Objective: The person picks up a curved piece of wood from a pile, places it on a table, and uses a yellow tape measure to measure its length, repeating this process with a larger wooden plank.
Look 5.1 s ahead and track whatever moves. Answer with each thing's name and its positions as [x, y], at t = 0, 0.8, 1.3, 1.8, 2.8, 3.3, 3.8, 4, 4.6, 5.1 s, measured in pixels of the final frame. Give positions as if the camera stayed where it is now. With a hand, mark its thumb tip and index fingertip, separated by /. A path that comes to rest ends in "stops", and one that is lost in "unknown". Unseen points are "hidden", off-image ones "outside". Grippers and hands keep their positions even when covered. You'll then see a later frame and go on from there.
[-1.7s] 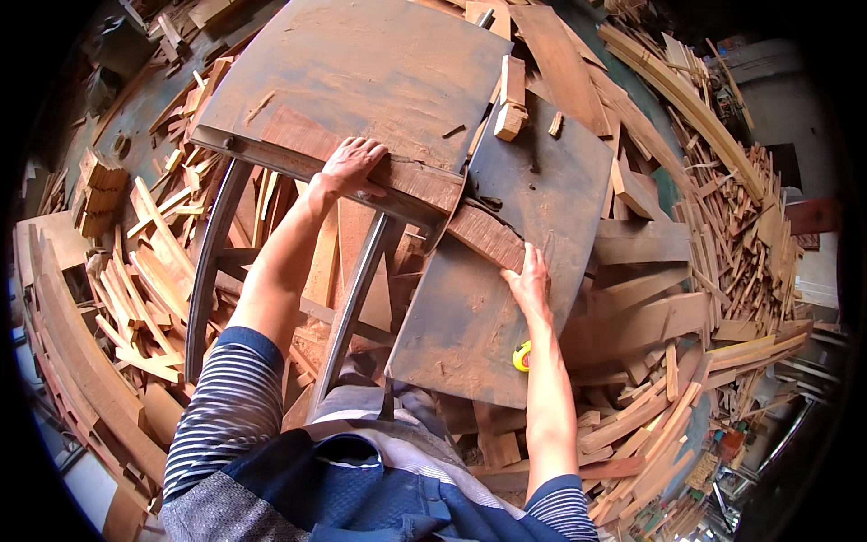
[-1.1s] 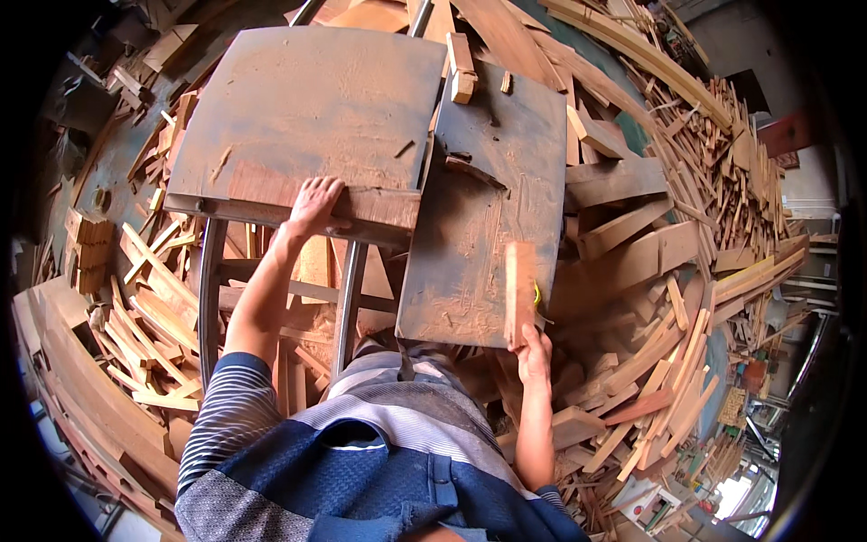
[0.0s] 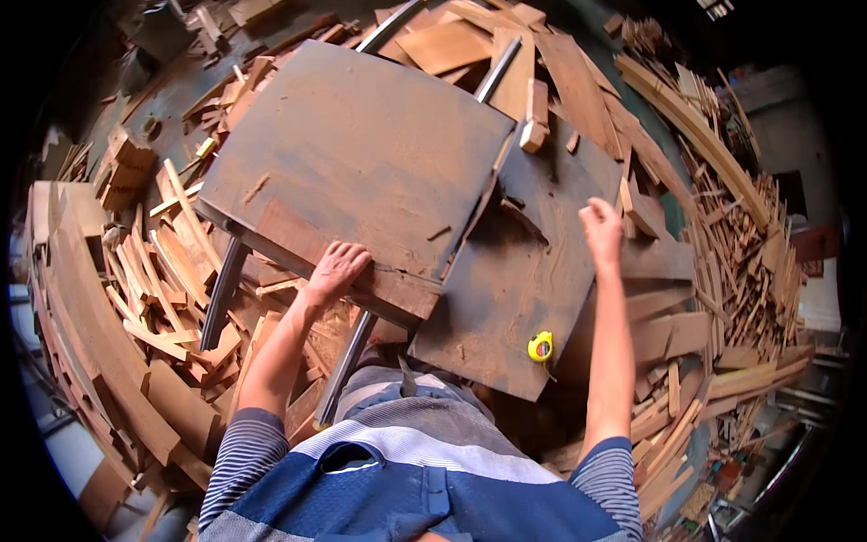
cracked reddish-brown board: [347, 262] [352, 249] [349, 250] [348, 244] [547, 443] [537, 501] outside hidden hidden hidden
left hand: [365, 284]/[372, 256] [364, 275]/[370, 246] [360, 272]/[367, 232] [351, 266]/[363, 237] [556, 424]/[558, 439] [552, 490]/[532, 499] [442, 480]/[436, 475] [431, 468]/[425, 459] [448, 461]/[444, 446] [466, 462]/[463, 449]
right hand: [587, 211]/[592, 201] [567, 285]/[566, 293] [592, 289]/[596, 277] [481, 420]/[488, 412] [496, 503]/[506, 497] [473, 513]/[476, 505] outside outside [384, 477]/[387, 480] [408, 480]/[407, 480]

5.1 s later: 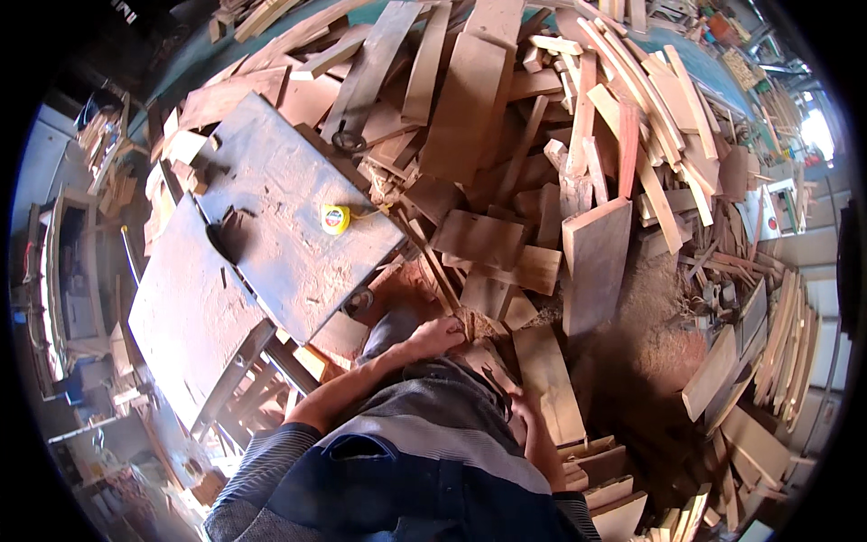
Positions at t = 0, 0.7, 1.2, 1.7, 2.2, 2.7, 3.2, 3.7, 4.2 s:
wide plank with dark knot: [463, 108] [463, 108] [463, 108] [463, 108] [459, 135] [461, 129] [462, 144] [483, 123] [471, 108]
left hand: [454, 338]/[445, 333] [432, 222]/[423, 219] [417, 240]/[416, 237] [409, 233]/[405, 233] [412, 247]/[405, 244] [412, 238]/[402, 236] [401, 158]/[403, 172] [446, 148]/[466, 149] [450, 129]/[444, 138]
right hand: [499, 389]/[501, 389] [503, 337]/[506, 336] [548, 245]/[545, 248] [455, 165]/[456, 169] [465, 181]/[462, 192] [469, 165]/[465, 175] [500, 197]/[489, 206] [525, 111]/[526, 119] [486, 85]/[501, 77]

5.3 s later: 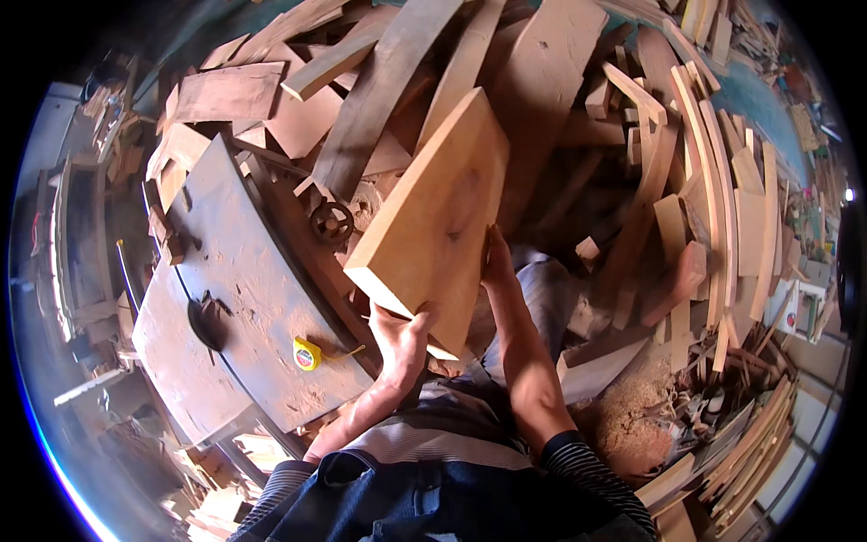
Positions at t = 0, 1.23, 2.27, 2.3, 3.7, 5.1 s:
wide plank with dark knot: [440, 217] [290, 379] [298, 368] [299, 367] [283, 385] [317, 358]
yellow tape measure: [308, 354] hidden hidden hidden hidden [349, 446]
left hand: [429, 308]/[398, 281] [242, 441]/[249, 420] [263, 440]/[280, 425] [264, 440]/[281, 425] [261, 438]/[281, 424] [301, 435]/[313, 424]
right hand: [489, 223]/[468, 218] [322, 385]/[328, 380] [317, 392]/[328, 383] [318, 392]/[329, 383] [333, 353]/[340, 333] [349, 412]/[349, 411]

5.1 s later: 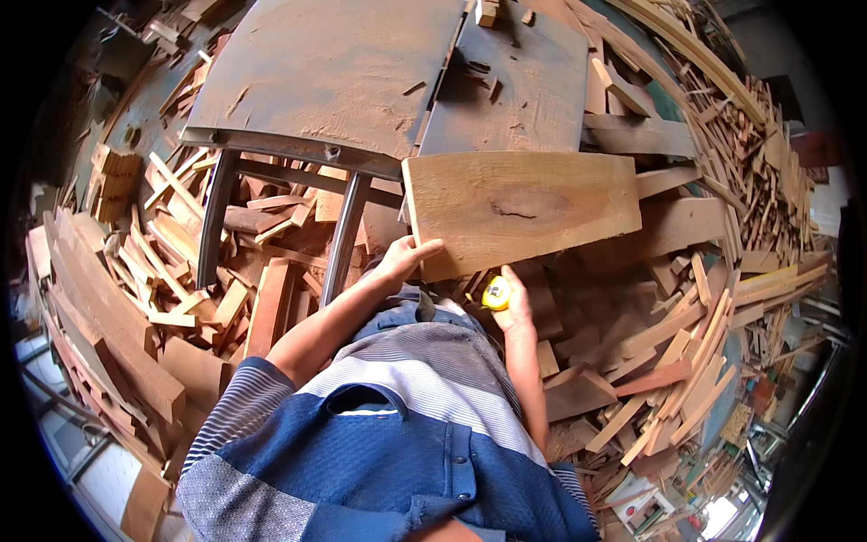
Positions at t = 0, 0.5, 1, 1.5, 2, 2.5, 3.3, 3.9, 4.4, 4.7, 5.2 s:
wide plank with dark knot: [522, 207] [525, 210] [525, 210] [517, 201] [520, 196] [519, 195] [404, 209] [385, 198] [380, 199] [341, 199] [338, 190]
yellow tape measure: [497, 293] [462, 299] [458, 294] [464, 280] [450, 268] [542, 301] [526, 322] [515, 311] [517, 314] [474, 303] [474, 297]
sliding metal saw table: [332, 68] [332, 68] [342, 62] [324, 94] [313, 102] stops
left hand: [442, 242]/[440, 245] [401, 239]/[390, 232] [366, 174]/[366, 149] [354, 216]/[352, 191] [440, 214]/[428, 205] [437, 218]/[425, 213] [257, 179]/[255, 185] [305, 172]/[293, 150] [374, 158]/[372, 129] [318, 149]/[311, 123] [361, 195]/[359, 183]
right hand: [505, 267]/[497, 267] [466, 270]/[461, 277] [463, 263]/[453, 261] [483, 247]/[461, 248] [463, 235]/[444, 241] [558, 279]/[553, 279] [548, 298]/[538, 292] [522, 280]/[523, 282] [523, 284]/[520, 287] [474, 275]/[473, 284] [479, 270]/[482, 260]

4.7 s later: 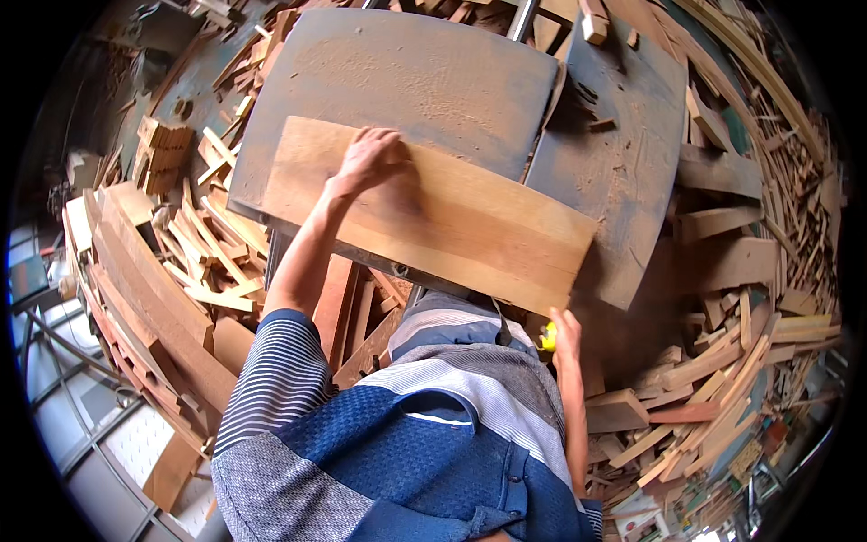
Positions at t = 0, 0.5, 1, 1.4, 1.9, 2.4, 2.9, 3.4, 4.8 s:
yellow tape measure: [550, 337] [556, 339] [525, 313] [570, 329] [574, 311] [570, 300] [567, 293] [561, 287] [548, 286]
left hand: [411, 165]/[403, 132] [462, 230]/[459, 213] [517, 304]/[516, 307] [343, 183]/[343, 183] [270, 167]/[270, 171] [266, 167]/[258, 166] [266, 166]/[261, 165] [267, 166]/[264, 166] [256, 165]/[255, 166]
right hand: [555, 310]/[552, 318] [566, 317]/[567, 302] [507, 313]/[527, 278] [559, 333]/[569, 309] [563, 317]/[570, 295] [561, 306]/[569, 286] [559, 300]/[567, 283] [557, 300]/[567, 281] [546, 296]/[555, 273]

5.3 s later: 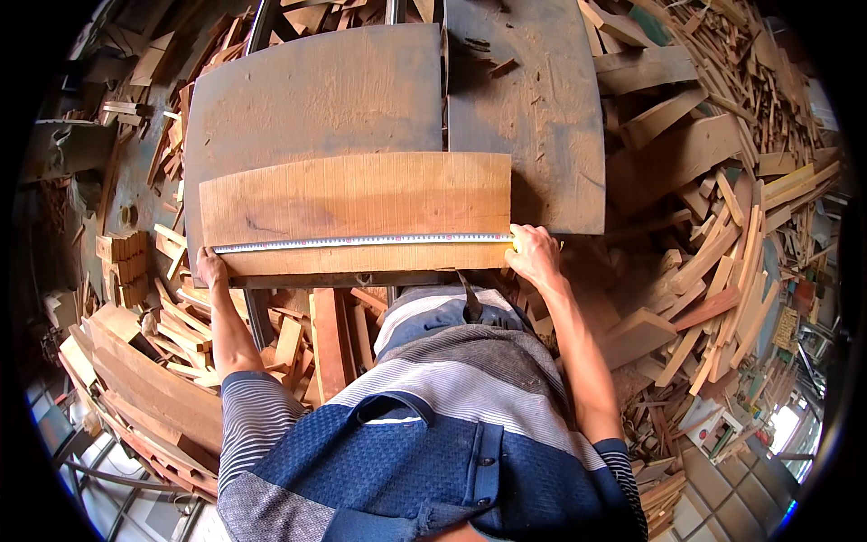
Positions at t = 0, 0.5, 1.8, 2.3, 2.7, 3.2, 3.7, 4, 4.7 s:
wide plank with dark knot: [355, 214] [355, 214] [355, 214] [355, 214] [355, 214] [358, 212] [351, 279] [343, 300] [343, 298]
yellow tape measure: [513, 241] [517, 240] [514, 244] [505, 281] [543, 319] [547, 338] [550, 309] [548, 305] [543, 297]
left hand: [208, 242]/[208, 243] [209, 245]/[209, 247] [208, 247]/[210, 249] [195, 241]/[198, 241] [339, 161]/[323, 147] [373, 183]/[356, 166] [341, 296]/[340, 273] [354, 316]/[352, 301] [366, 334]/[363, 333]
right hand: [514, 252]/[514, 227] [514, 249]/[514, 225] [510, 251]/[510, 227] [494, 287]/[489, 263] [538, 329]/[530, 305] [551, 325]/[545, 304] [549, 285]/[541, 274] [541, 287]/[532, 274] [533, 273]/[517, 276]

